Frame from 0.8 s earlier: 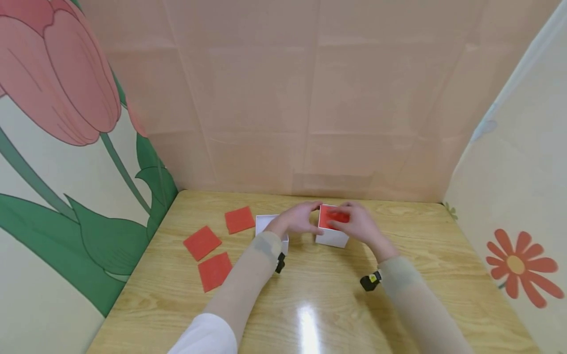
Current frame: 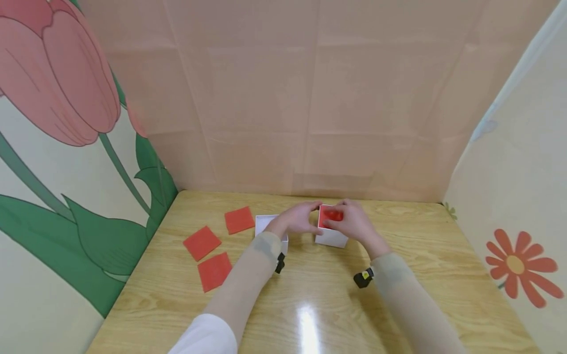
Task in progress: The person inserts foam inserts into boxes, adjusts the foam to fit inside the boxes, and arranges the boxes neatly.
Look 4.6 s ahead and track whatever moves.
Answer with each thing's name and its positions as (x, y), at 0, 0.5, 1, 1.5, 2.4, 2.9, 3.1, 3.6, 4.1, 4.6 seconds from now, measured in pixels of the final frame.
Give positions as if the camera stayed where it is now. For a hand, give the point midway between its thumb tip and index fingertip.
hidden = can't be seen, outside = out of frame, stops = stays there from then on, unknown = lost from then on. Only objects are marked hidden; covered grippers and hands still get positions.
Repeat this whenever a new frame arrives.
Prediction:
right hand: (338, 216) (337, 217) (340, 220) (349, 221) (335, 218) (335, 219) (334, 219) (348, 212) (355, 219) (356, 220)

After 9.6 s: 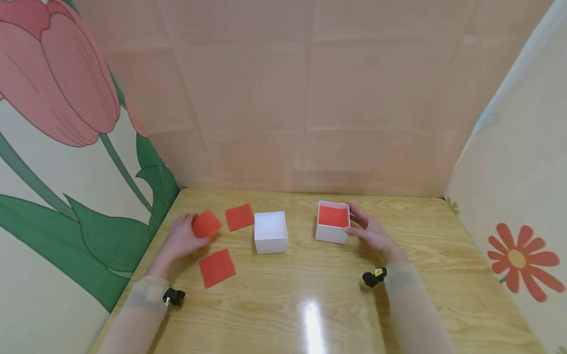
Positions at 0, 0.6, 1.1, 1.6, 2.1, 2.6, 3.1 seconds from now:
red square foam insert: (206, 225) (237, 209) (276, 209) (306, 207) (329, 208) (336, 211) (335, 213)
left hand: (214, 226) (248, 210) (285, 209) (315, 208) (336, 209) (342, 210) (344, 211)

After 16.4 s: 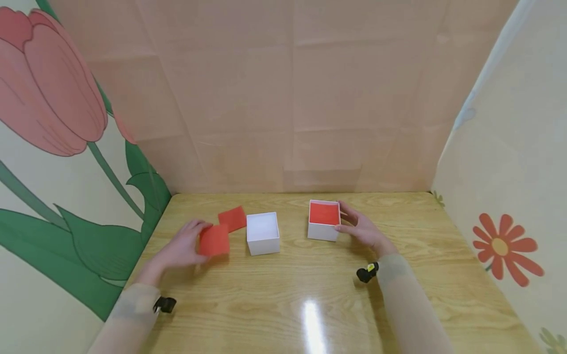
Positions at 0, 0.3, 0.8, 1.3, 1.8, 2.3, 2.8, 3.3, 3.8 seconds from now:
red square foam insert: (214, 241) (226, 227) (262, 216) (303, 217) (316, 212) (323, 210) stops
left hand: (221, 241) (233, 229) (270, 218) (310, 217) (323, 213) (329, 210) (332, 210) stops

